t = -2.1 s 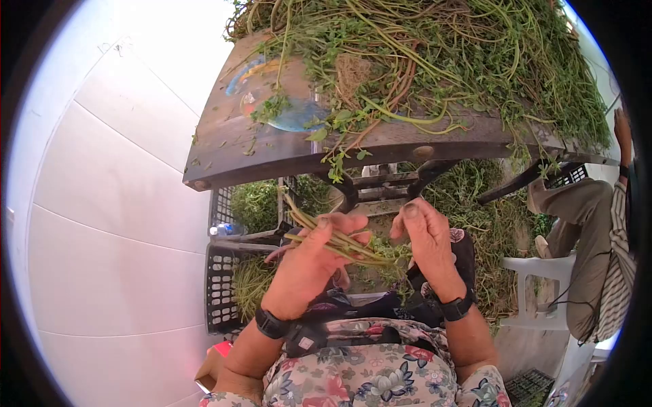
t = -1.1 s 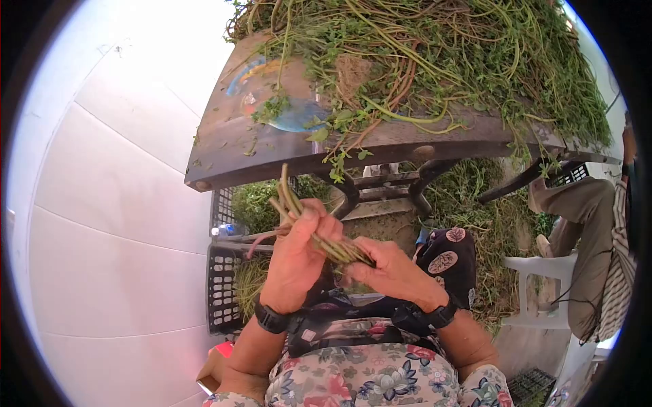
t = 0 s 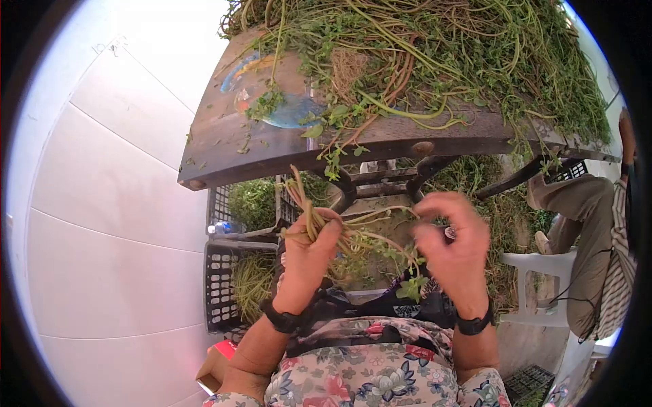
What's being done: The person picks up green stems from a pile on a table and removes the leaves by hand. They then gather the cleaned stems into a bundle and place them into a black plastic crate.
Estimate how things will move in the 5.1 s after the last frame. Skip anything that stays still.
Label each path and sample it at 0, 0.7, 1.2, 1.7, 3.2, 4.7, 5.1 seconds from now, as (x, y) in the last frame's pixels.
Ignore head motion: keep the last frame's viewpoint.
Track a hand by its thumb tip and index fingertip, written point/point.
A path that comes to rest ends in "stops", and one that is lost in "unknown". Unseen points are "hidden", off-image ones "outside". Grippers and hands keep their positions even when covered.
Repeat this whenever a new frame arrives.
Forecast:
bundle of green stems: (324, 229) (318, 233) (319, 231) (319, 229) (301, 227) (317, 224) (319, 224)
left hand: (335, 223)/(337, 219) (334, 230)/(335, 225) (332, 226)/(333, 221) (328, 228)/(329, 226) (308, 222)/(309, 219) (322, 220)/(321, 218) (324, 221)/(322, 219)
right hand: (417, 223)/(423, 210) (389, 235)/(387, 237) (382, 251)/(373, 231) (417, 215)/(410, 195) (446, 215)/(441, 208) (394, 247)/(392, 232) (402, 248)/(399, 241)

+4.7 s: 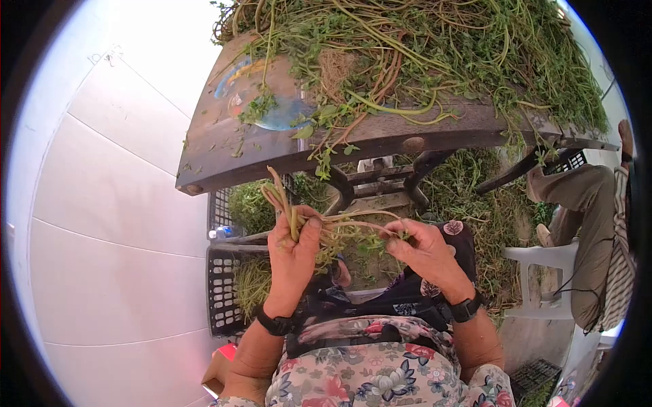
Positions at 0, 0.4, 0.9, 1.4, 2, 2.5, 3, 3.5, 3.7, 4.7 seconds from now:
bundle of green stems: (311, 224) (313, 224) (306, 225) (322, 229) (319, 230) (307, 223) (292, 219) (286, 223) (285, 230) (294, 230)
handful of green leaves: hidden hidden hidden hidden hidden hidden hidden (427, 235) (411, 241) (369, 242)
left hand: (316, 219)/(314, 217) (318, 221)/(316, 219) (311, 219)/(310, 217) (334, 225)/(332, 225) (327, 224)/(326, 224) (313, 214)/(312, 214) (293, 209)/(292, 209) (270, 208)/(277, 208) (264, 205)/(274, 204) (283, 211)/(295, 209)
right hand: (389, 244)/(386, 229) (397, 244)/(394, 238) (415, 235)/(404, 229) (361, 266)/(357, 252) (386, 260)/(378, 258) (390, 253)/(378, 252) (387, 257)/(380, 263) (428, 219)/(422, 215) (409, 218)/(402, 222) (354, 244)/(355, 231)

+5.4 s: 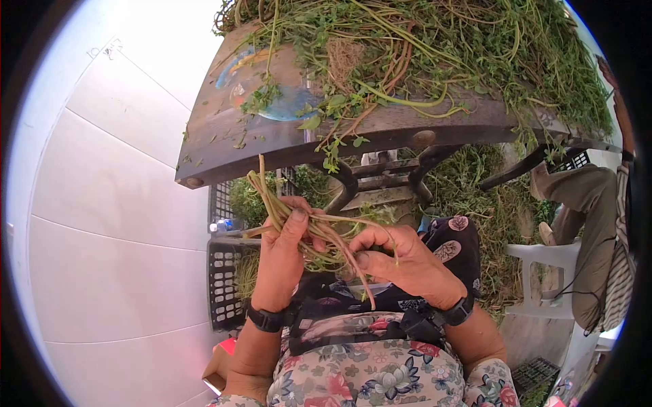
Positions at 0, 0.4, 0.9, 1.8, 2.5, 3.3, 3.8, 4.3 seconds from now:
bundle of green stems: (304, 224) (280, 224) (304, 230) (282, 237) (295, 239) (307, 236) (293, 247) (292, 248)
handful of green leaves: hidden hidden hidden (439, 214) (383, 239) (377, 225) (423, 226) (388, 250)
left hand: (298, 208)/(306, 206) (256, 197)/(267, 199) (295, 208)/(307, 211) (264, 208)/(278, 215) (281, 209)/(293, 219) (299, 209)/(314, 222) (273, 207)/(288, 227) (268, 206)/(287, 229)
right hand: (355, 260)/(350, 258) (385, 266)/(378, 264) (357, 263)/(348, 254) (432, 199)/(425, 198) (368, 247)/(363, 231) (380, 231)/(376, 222) (416, 208)/(410, 201) (371, 259)/(364, 247)

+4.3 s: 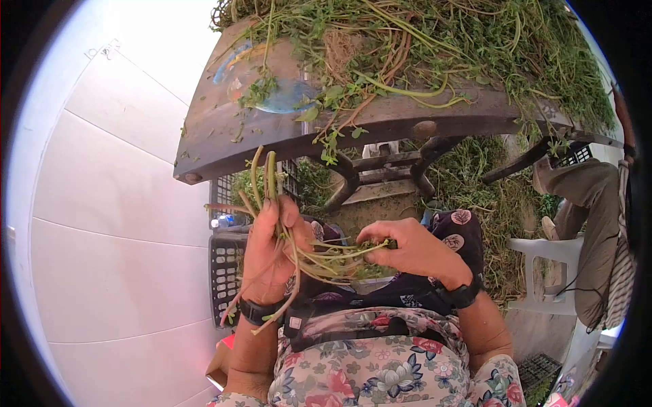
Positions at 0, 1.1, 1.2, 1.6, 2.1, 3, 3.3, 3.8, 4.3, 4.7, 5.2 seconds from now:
bundle of green stems: (290, 242) (283, 241) (284, 245) (285, 245) (274, 242) (291, 239) (284, 240) (279, 241) (277, 243) stops
handful of green leaves: (389, 244) (428, 242) (424, 242) (394, 237) (429, 242) (427, 235) (426, 232) (391, 243) (387, 246) (388, 247) (429, 227)
left hand: (265, 199)/(285, 223) (249, 198)/(267, 218) (250, 199)/(266, 220) (254, 199)/(270, 222) (243, 196)/(258, 217) (264, 197)/(279, 217) (256, 200)/(270, 220) (247, 200)/(261, 220) stops
right hand: (371, 253)/(365, 241) (415, 215)/(410, 217) (409, 217)/(406, 223) (378, 243)/(373, 231) (419, 222)/(413, 216) (388, 234)/(388, 232) (417, 211)/(408, 211) (376, 249)/(369, 231) (374, 246)/(369, 237) (377, 246)/(371, 241) (424, 207)/(418, 197)

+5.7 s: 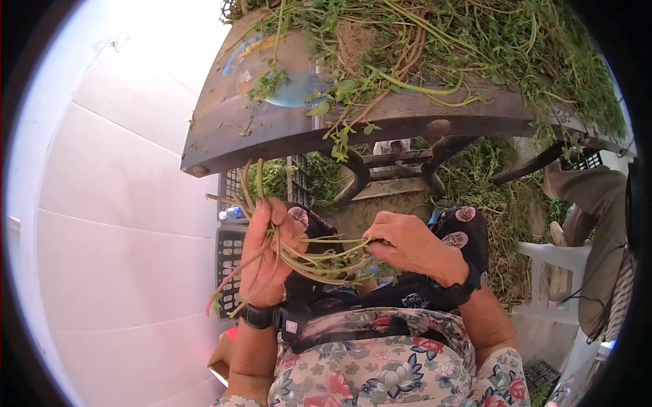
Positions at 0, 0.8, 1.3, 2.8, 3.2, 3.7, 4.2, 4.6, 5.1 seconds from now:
bundle of green stems: (287, 246) (303, 248) (277, 241) (245, 250) (244, 242) (274, 241) (271, 255) (265, 259) (261, 244)
handful of green leaves: (426, 225) (409, 222) (380, 243) (409, 221) hidden hidden hidden hidden hidden
left hand: (257, 201)/(273, 220) (284, 206)/(298, 224) (247, 199)/(260, 213) (222, 222)/(232, 231) (218, 224)/(229, 227) (247, 214)/(258, 221) (243, 215)/(260, 233) (236, 222)/(258, 242) (227, 215)/(239, 224)
right hand: (373, 248)/(369, 242) (412, 209)/(404, 207) (365, 252)/(360, 239) (409, 208)/(406, 207) (330, 184)/(325, 179) (355, 213)/(353, 215) (351, 244)/(341, 241) (368, 209)/(361, 203) (399, 203)/(396, 200)

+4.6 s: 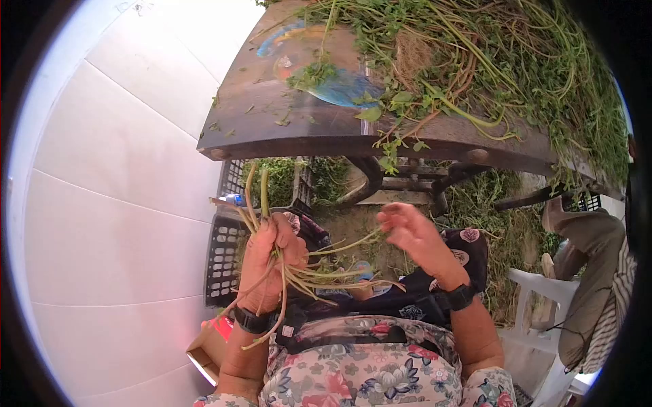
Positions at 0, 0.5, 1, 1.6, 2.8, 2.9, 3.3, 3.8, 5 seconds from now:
bundle of green stems: (287, 263) (277, 243) (284, 219) (303, 215) (311, 223) (309, 222) (310, 222) (295, 219) (307, 229)
left hand: (261, 219)/(281, 243) (243, 207)/(257, 219) (263, 204)/(277, 203) (288, 205)/(298, 200) (294, 207)/(310, 207) (299, 208)/(315, 210) (290, 207)/(307, 207) (266, 205)/(281, 206) (285, 211)/(302, 214)
right hand: (393, 221)/(385, 214) (419, 219)/(415, 215) (367, 262)/(367, 246) (359, 257)/(355, 247) (376, 244)/(374, 233) (383, 242)/(380, 232) (399, 231)/(395, 222) (427, 221)/(420, 212) (397, 260)/(392, 253)

